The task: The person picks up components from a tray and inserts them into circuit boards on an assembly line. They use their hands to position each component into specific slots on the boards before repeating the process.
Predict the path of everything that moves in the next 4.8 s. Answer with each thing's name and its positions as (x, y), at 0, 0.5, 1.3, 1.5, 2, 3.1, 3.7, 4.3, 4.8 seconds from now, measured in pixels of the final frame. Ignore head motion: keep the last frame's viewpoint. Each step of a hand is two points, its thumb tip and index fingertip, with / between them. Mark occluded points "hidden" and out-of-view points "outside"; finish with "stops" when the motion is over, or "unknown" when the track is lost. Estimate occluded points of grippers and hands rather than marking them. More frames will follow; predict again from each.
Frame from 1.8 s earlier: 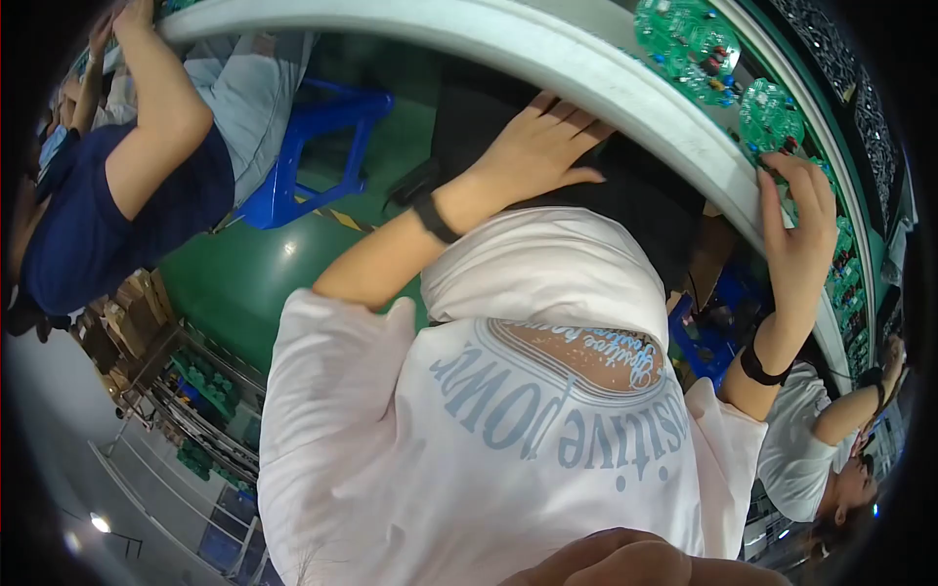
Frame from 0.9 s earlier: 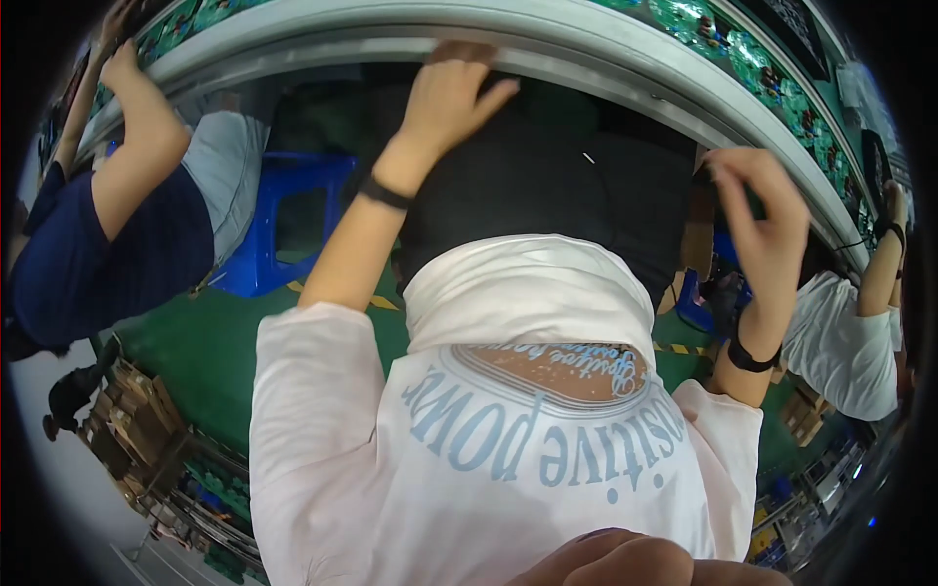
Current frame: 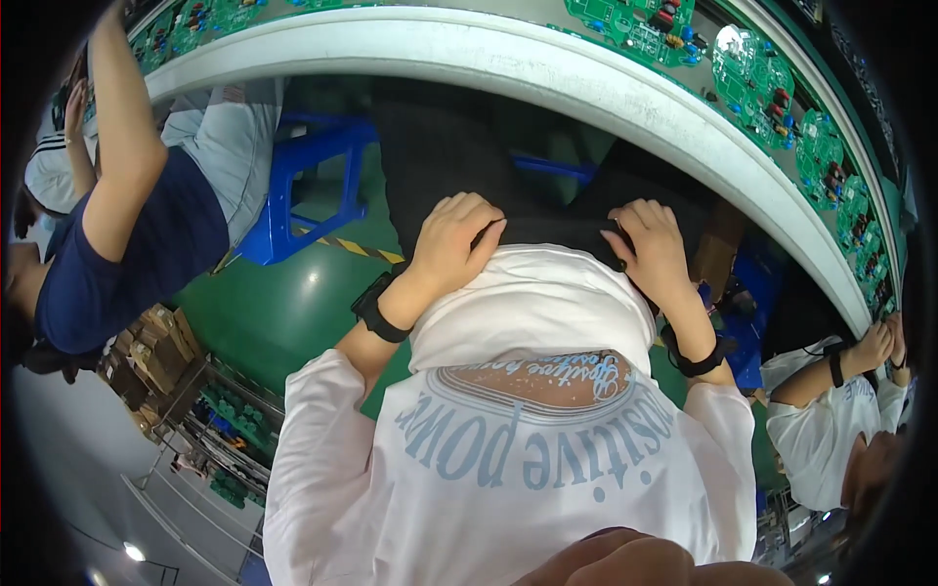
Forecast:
small black capacitor: hidden hidden hidden hidden hidden (815, 105) (821, 117) (801, 118) (819, 119)
left hand: (505, 225)/(494, 228) (533, 206)/(533, 196) (514, 203)/(519, 177) (513, 190)/(519, 170) (704, 155)/(755, 158) unknown
right hand: (614, 236)/(617, 219) (854, 316)/(848, 267) unknown

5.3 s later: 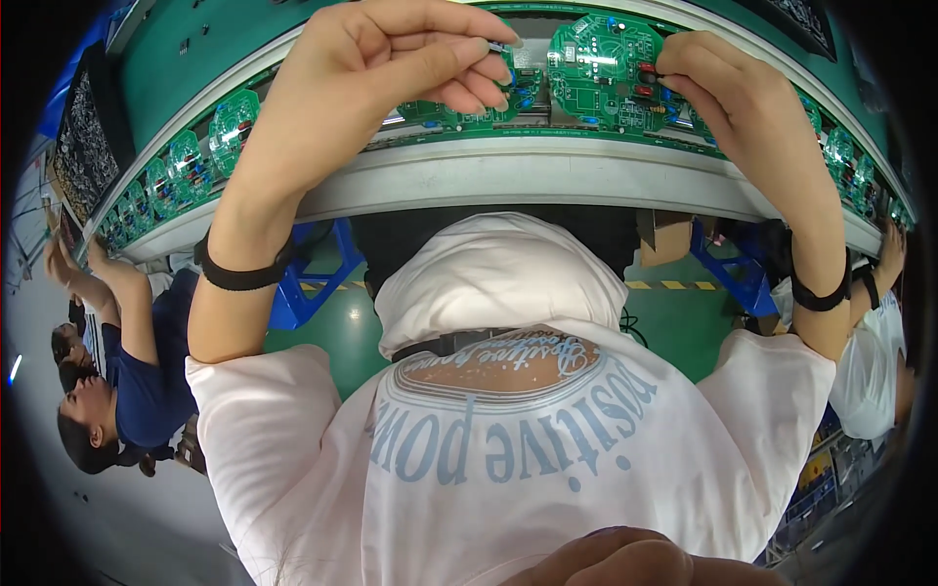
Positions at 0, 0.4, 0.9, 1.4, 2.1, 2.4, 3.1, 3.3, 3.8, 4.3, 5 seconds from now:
green circuit board: (605, 70) (605, 70) (605, 70) (605, 70) (605, 70) (605, 70) (655, 100) (548, 84) (361, 100) (409, 91) (390, 76)
left hand: (473, 45)/(500, 39) (499, 40)/(507, 30) (500, 55)/(504, 46) (496, 60)/(492, 49) (441, 69)/(444, 44) (271, 159)/(220, 141) (236, 126)/(188, 131) (229, 128)/(193, 128) (195, 169)/(176, 156) (200, 159)/(180, 147) (232, 148)/(211, 127)
right hand: (678, 84)/(668, 63) (682, 88)/(675, 65) (731, 108)/(719, 81) (638, 54)/(616, 28) (654, 46)/(609, 16) (742, 90)/(713, 59) (659, 53)/(602, 23) (423, 54)/(347, 54) (334, 82)/(313, 81) (387, 61)/(367, 60) outside

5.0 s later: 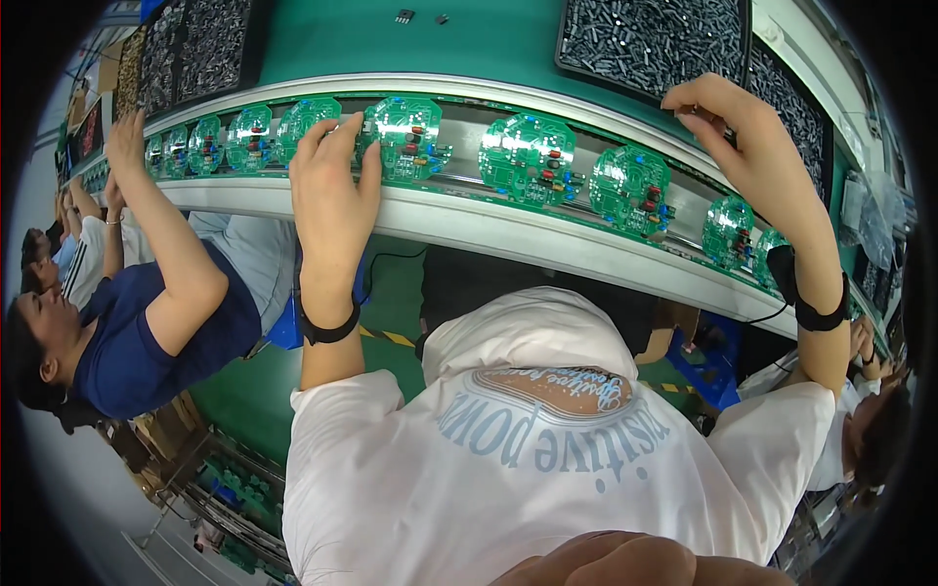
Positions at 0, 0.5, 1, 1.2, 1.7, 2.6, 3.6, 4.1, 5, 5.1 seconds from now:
green circuit board: (728, 231) (684, 214) (641, 199) (632, 192) (648, 196) stops
small black capacitor: hidden hidden hidden hidden hidden hidden hidden (711, 145) (662, 165) (663, 166)
left hand: (371, 146)/(358, 115) (360, 144)/(352, 120) (284, 143)/(284, 124) (283, 147)/(284, 129) (278, 155)/(279, 128) (282, 149)/(284, 124) (602, 7)/outside (636, 5)/outside (564, 109)/(561, 105) (564, 110)/(562, 108)
right hand: (691, 124)/(677, 104) (656, 168)/(650, 158) (687, 165)/(673, 147) (688, 164)/(682, 147) (667, 162)/(665, 149) (666, 175)/(665, 161) (720, 27)/(712, 9) (727, 152)/(706, 132) (667, 169)/(673, 166) (668, 170)/(674, 166)

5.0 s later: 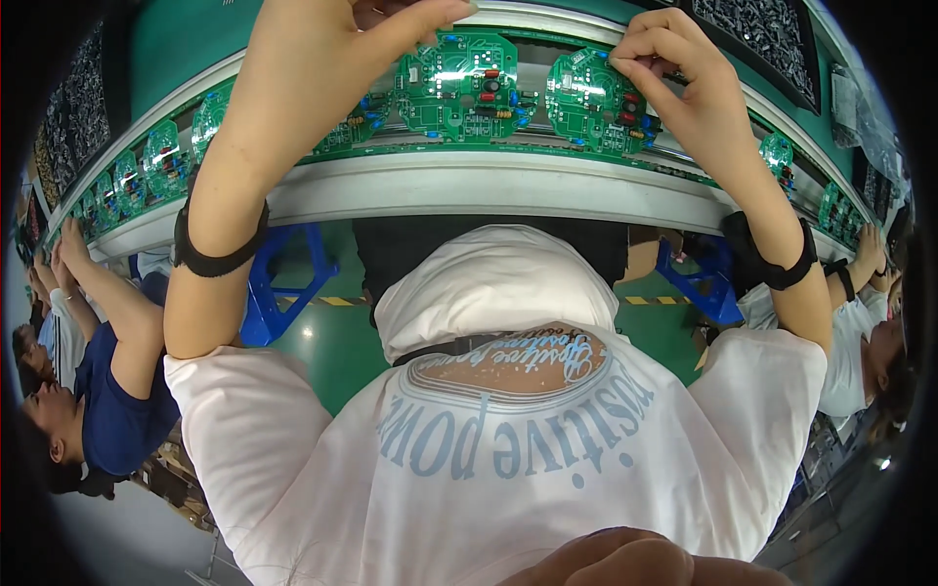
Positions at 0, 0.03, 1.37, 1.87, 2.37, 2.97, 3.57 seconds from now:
small black capacitor: hidden hidden hidden hidden hidden (717, 99) (692, 106)
left hand: (448, 11)/(447, 8) (449, 12)/(449, 12) (462, 38)/(456, 31) (458, 30)/(445, 26) (458, 31)/(449, 25) (462, 29)/(459, 20) (411, 32)/(413, 17)

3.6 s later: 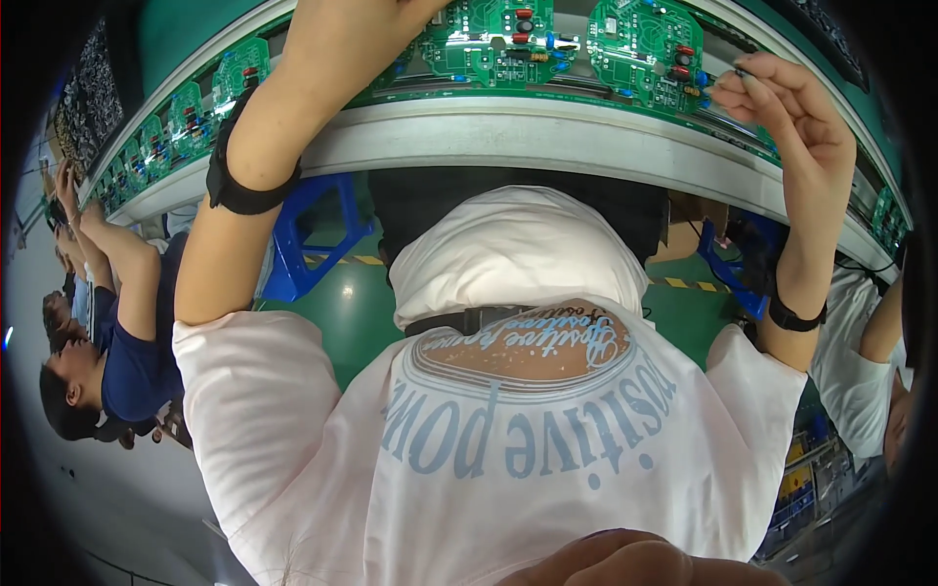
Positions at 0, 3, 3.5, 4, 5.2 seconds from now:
left hand: outside (498, 85)/(502, 71) (490, 85)/(498, 71) (499, 78)/(508, 63) unknown

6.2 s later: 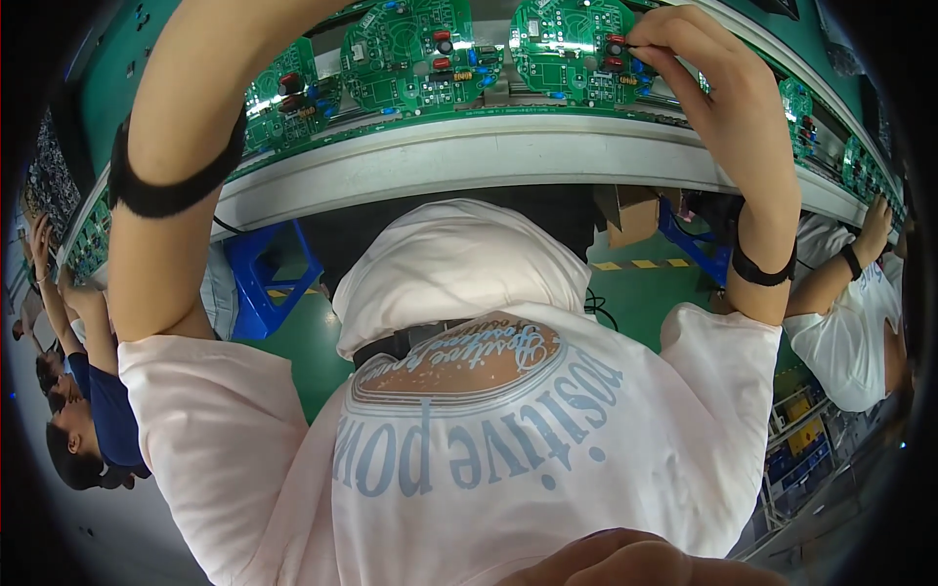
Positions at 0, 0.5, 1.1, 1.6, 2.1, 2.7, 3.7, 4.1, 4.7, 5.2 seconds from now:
small black capacitor: (629, 47) (648, 57) (648, 51) (651, 53) (660, 52) (666, 59) (681, 61) hidden hidden hidden
small black capacitor: hidden outside (507, 25) hidden hidden hidden hidden hidden hidden hidden
right hand: (670, 69)/(684, 57) (666, 59)/(659, 42) (664, 52)/(659, 38) (672, 61)/(669, 39) (679, 76)/(683, 63) (691, 74)/(691, 63) (699, 67)/(692, 48) (660, 56)/(649, 27) (620, 54)/(615, 35) outside

